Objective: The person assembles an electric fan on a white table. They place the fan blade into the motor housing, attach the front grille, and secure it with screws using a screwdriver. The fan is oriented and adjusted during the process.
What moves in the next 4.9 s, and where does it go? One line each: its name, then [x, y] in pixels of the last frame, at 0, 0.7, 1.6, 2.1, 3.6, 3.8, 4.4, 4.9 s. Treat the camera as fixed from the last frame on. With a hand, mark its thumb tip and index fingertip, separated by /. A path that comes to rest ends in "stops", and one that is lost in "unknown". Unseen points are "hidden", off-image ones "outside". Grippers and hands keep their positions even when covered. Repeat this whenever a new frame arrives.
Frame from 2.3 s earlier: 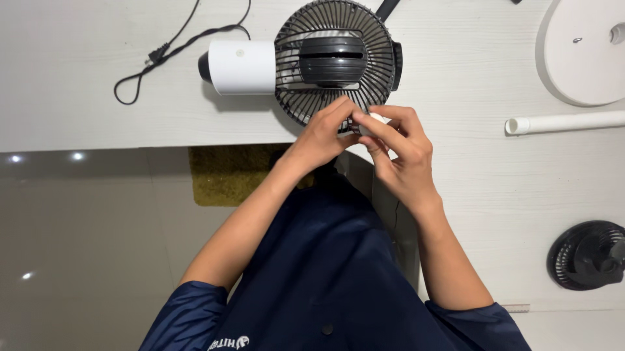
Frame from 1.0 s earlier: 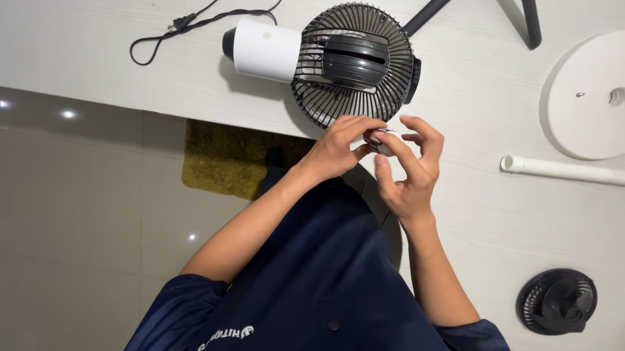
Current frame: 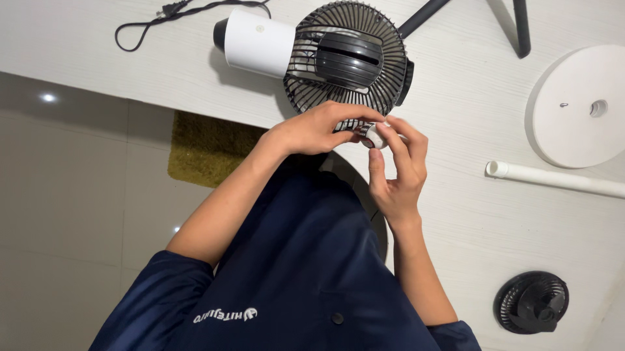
red and white flag-pattern screwdriver: [370, 134] [366, 135] [361, 124] [362, 129] [361, 137] [360, 136] [322, 143] [282, 106]
left hand: [354, 139]/[382, 119] [357, 145]/[374, 124] [351, 140]/[369, 132] [351, 140]/[371, 134] [350, 145]/[379, 129] [347, 137]/[379, 116] [275, 83]/[287, 75] [262, 101]/[272, 93]
right hand: [369, 148]/[380, 127] [365, 143]/[376, 124] [360, 132]/[376, 113] [353, 125]/[383, 114] [349, 126]/[388, 124] [355, 133]/[387, 130] [324, 150]/[357, 154] [263, 98]/[276, 80]

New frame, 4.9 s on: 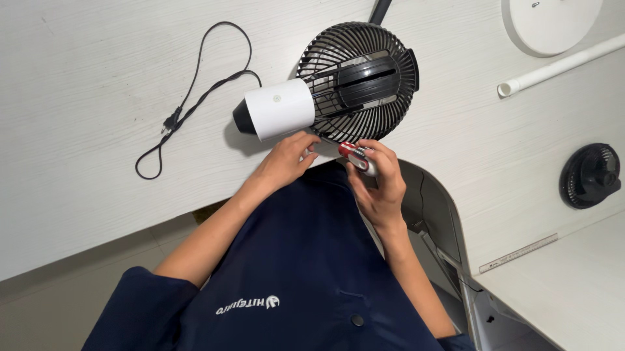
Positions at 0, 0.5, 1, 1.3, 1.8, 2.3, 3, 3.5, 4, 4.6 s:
red and white flag-pattern screwdriver: [353, 155] [342, 136] [341, 135] [341, 135] [340, 140] [347, 134] [341, 146] [356, 146] stops
left hand: [316, 154]/[318, 141] [327, 145]/[335, 126] [335, 145]/[347, 122] [338, 148]/[349, 123] [340, 147]/[346, 121] [342, 147]/[347, 121] [351, 155]/[338, 133] [353, 155]/[360, 129] [356, 151]/[362, 128] [354, 154]/[362, 125]
right hand: [349, 162]/[369, 148] [338, 143]/[354, 123] [335, 148]/[340, 126] [338, 145]/[345, 123] [335, 153]/[343, 124] [339, 154]/[347, 134] [334, 159]/[352, 131] [352, 158]/[367, 141] [361, 152]/[371, 135] [353, 161]/[363, 144]

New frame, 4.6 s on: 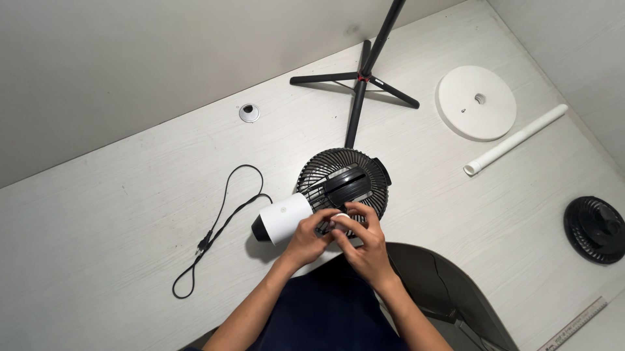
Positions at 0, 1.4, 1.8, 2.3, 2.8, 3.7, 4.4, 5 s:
right hand: [333, 233]/[335, 217] [333, 228]/[339, 209] [337, 228]/[339, 208] [346, 227]/[342, 211] [341, 227]/[341, 212] [335, 224]/[337, 210] [338, 218]/[336, 203] [335, 228]/[337, 203]

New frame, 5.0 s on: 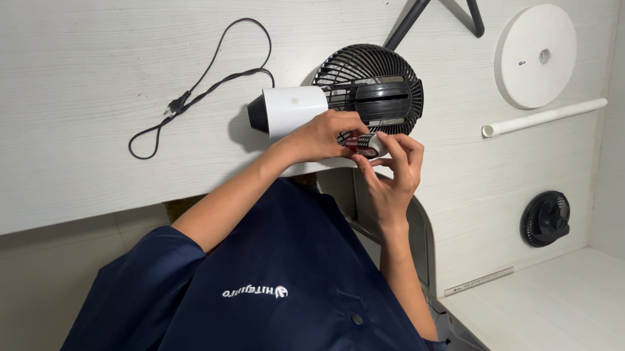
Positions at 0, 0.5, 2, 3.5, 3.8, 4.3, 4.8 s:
red and white flag-pattern screwdriver: [360, 143] [364, 142] [362, 141] [364, 138] [367, 137] [365, 133] [365, 108]
left hand: [361, 162]/[365, 136] [354, 151]/[368, 131] [346, 146]/[357, 133] [341, 140]/[354, 130] [346, 144]/[349, 136] [350, 140]/[350, 127] [349, 121]/[346, 111]
right hand: [356, 154]/[379, 132] [366, 148]/[385, 125] [355, 146]/[389, 117] [363, 146]/[385, 119] [367, 142]/[384, 113] [352, 138]/[368, 110] [354, 124]/[374, 96]

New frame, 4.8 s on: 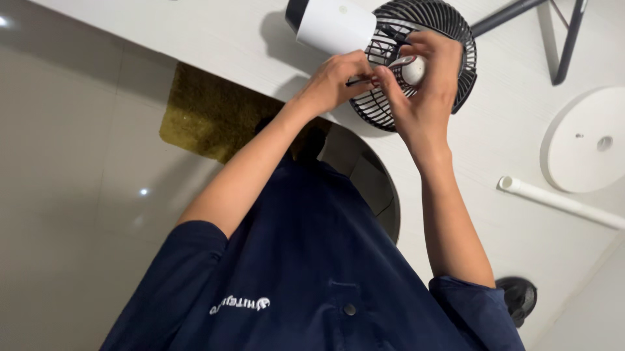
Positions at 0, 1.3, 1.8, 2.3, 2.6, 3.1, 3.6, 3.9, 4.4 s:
red and white flag-pattern screwdriver: [395, 71] [395, 72] [404, 68] [386, 51] [358, 57] [348, 52] [365, 44] [357, 40] [355, 32]
left hand: [372, 90]/[373, 77] [381, 89]/[386, 57] [409, 76]/[401, 45] [389, 64]/[381, 34] [368, 64]/[355, 49] [360, 62]/[342, 46] [353, 54]/[347, 38] [356, 52]/[344, 38] [349, 51]/[344, 45]
right hand: [377, 72]/[414, 40] [404, 84]/[406, 50] [416, 74]/[419, 49] [394, 76]/[395, 43] [354, 85]/[352, 56] [346, 76]/[341, 44] [345, 77]/[349, 24] [353, 66]/[367, 19] [361, 64]/[359, 24]

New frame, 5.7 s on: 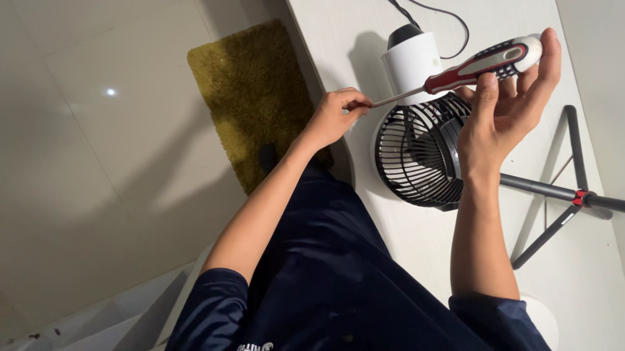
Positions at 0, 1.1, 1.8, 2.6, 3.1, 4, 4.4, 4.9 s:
red and white flag-pattern screwdriver: [464, 73] [466, 153] [383, 293] outside outside [497, 328] [479, 263] [492, 272]
tiny dark screw: [371, 106] [364, 63] hidden hidden [453, 314] stops
left hand: [366, 110]/[370, 104] [341, 81]/[344, 81] [353, 254]/[354, 253] [411, 291]/[410, 293] [409, 305]/[419, 296] [377, 220]/[381, 218] [381, 180]/[386, 185] [375, 174]/[379, 180]
right hand: [486, 74]/[549, 44] [496, 149]/[513, 170] [385, 269]/[393, 278] outside outside [511, 339]/outside [476, 271]/[512, 303] [491, 281]/[529, 315]

